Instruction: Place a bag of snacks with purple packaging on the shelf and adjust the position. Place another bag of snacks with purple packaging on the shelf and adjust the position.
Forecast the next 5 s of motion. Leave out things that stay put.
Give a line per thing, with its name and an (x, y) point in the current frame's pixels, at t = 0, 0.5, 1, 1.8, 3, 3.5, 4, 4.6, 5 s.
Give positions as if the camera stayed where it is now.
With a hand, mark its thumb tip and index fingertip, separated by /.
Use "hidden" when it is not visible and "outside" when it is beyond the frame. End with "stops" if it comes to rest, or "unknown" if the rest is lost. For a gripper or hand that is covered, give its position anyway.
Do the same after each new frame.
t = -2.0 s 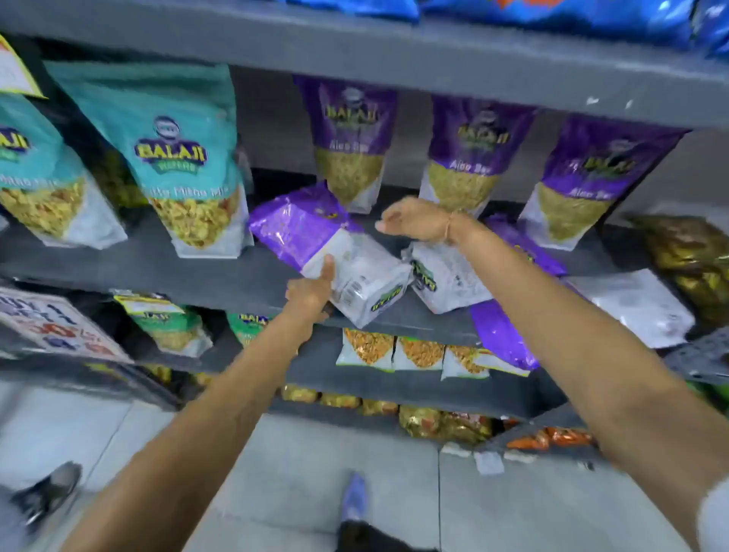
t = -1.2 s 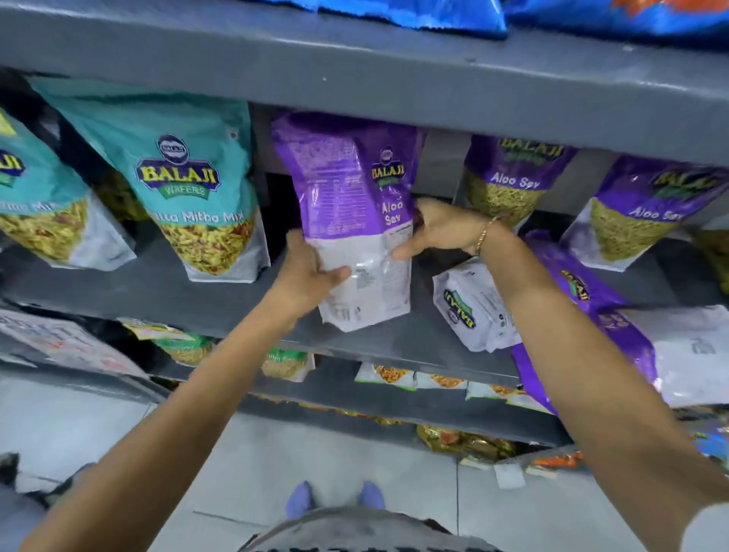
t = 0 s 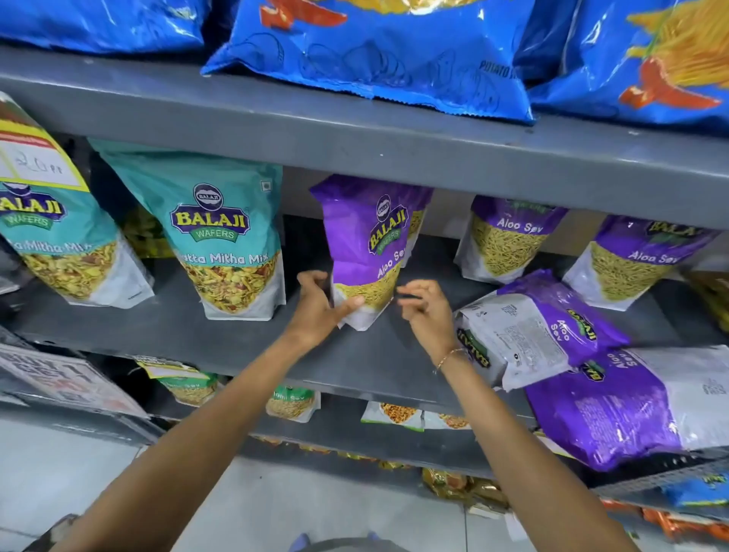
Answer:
purple Balaji Aloo Sev bag: (368, 248) (365, 239) (355, 251) (348, 255) stops
purple Balaji Aloo Sev bag: (535, 330) (535, 330) (535, 330) (535, 335) (498, 254) (493, 255) (475, 261) (491, 259) (495, 270)
left hand: (364, 302)/(327, 282) (360, 292)/(332, 251) (342, 312)/(316, 274) (488, 302)/(462, 291) (453, 315)/(435, 293) (498, 356)/(460, 306) (467, 319)/(439, 283) (473, 320)/(437, 276) (471, 331)/(434, 297)
right hand: (406, 307)/(406, 289) (374, 296)/(393, 267) (363, 319)/(387, 294) (547, 349)/(568, 374) (480, 318)/(505, 294) (501, 319)/(505, 289) (499, 310)/(514, 281) (480, 326)/(499, 289) (487, 347)/(505, 303)

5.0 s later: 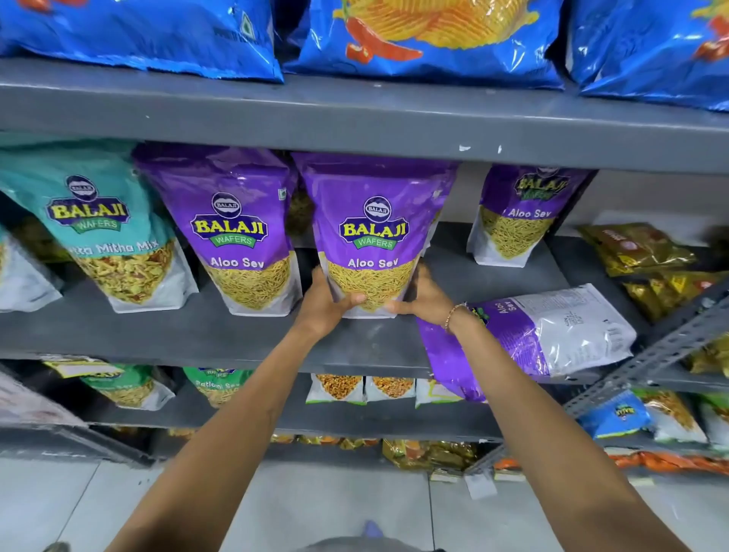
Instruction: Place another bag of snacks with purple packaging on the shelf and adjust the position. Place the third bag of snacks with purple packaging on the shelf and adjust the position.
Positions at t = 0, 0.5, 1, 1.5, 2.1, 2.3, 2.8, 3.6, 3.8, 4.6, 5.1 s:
purple Balaji Aloo Sev bag: (530, 338) (530, 338) (506, 331) (516, 260) (486, 228) (490, 226) (492, 240) (485, 242) (486, 242) (542, 246) (548, 250)
left hand: (365, 294)/(335, 267) (506, 346)/(520, 364) (540, 352)/(543, 364) (508, 285)/(511, 305) (461, 283)/(446, 263) (502, 304)/(484, 283) (498, 294)/(453, 267) (479, 306)/(449, 263) (479, 315)/(446, 266) (526, 316)/(498, 274) (531, 319)/(502, 276)
right hand: (383, 307)/(402, 267) (540, 279)/(533, 276) (526, 277)/(530, 284) (564, 263)/(542, 279) (505, 282)/(511, 254) (505, 285)/(505, 257) (519, 307)/(524, 285) (488, 307)/(506, 284) (488, 310)/(507, 285) (575, 293)/(565, 287) (591, 285)/(586, 281)

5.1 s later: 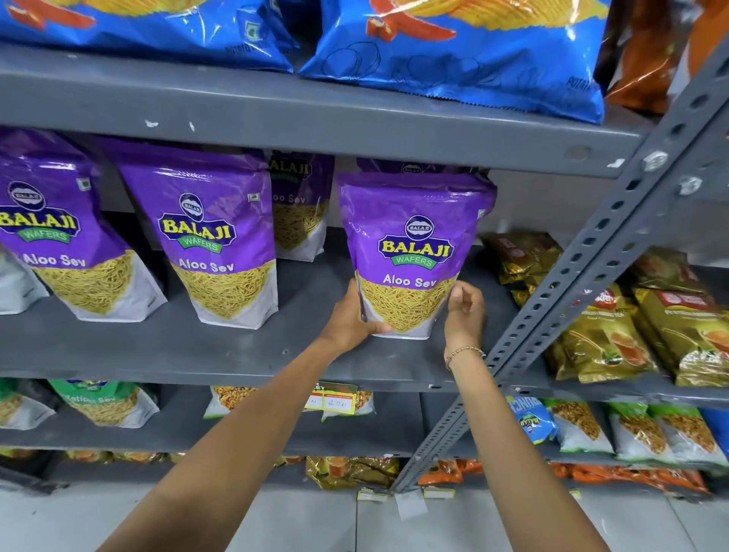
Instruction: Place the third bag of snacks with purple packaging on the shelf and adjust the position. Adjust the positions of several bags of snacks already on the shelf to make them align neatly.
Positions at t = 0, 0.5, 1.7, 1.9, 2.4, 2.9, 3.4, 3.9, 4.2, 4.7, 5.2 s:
purple Balaji Aloo Sev bag: (51, 231) (51, 231) (51, 231) (51, 231) (51, 231) (51, 231) (51, 231) (51, 231) (51, 231) (51, 231) (75, 227)
purple Balaji Aloo Sev bag: (203, 237) (203, 237) (203, 237) (214, 236) (276, 239) (276, 242) (274, 238) (256, 241) stops
left hand: (395, 325)/(374, 281) (395, 325)/(372, 283) (184, 287)/(169, 283) (213, 299)/(188, 266) (266, 312)/(239, 276) (265, 317)/(239, 282) (264, 316)/(239, 281) (264, 317)/(238, 283) (260, 317)/(240, 277) (62, 282)/(73, 287) (81, 296)/(74, 270)
right hand: (455, 290)/(451, 286) (469, 264)/(473, 260) (269, 286)/(289, 266) (239, 307)/(273, 275) (284, 305)/(304, 278) (325, 276)/(324, 280) (227, 256)/(232, 252) (271, 160)/(272, 157) (249, 198)/(240, 188) (156, 306)/(155, 297) (105, 293)/(145, 277)

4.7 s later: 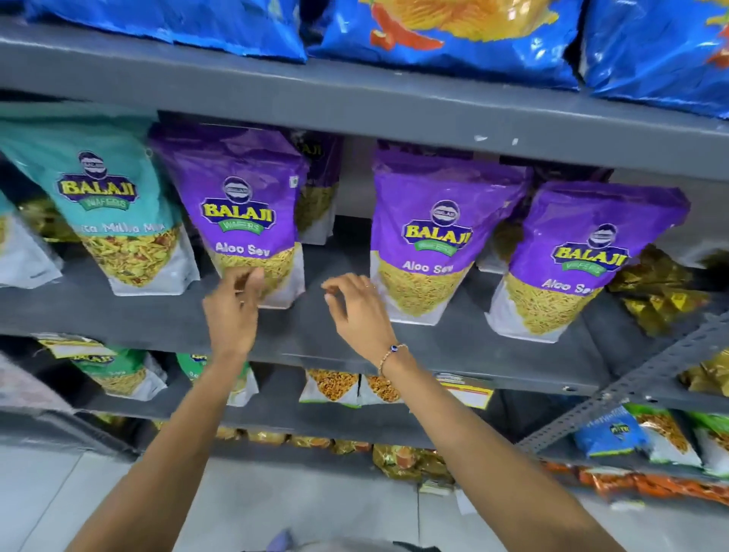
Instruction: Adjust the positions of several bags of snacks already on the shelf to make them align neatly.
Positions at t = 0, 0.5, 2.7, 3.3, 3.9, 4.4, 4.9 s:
purple Balaji Aloo Sev bag: (239, 216) (254, 218) (273, 217) (289, 218) (288, 219) stops
left hand: (257, 270)/(257, 275) (255, 282)/(231, 257) (281, 286)/(257, 254) (275, 292)/(262, 257) stops
right hand: (330, 296)/(326, 287) (272, 280)/(299, 267) (293, 175)/(306, 173) (303, 295)/(333, 272) (313, 290)/(334, 276) (414, 299)/(456, 273) (406, 300)/(446, 277)

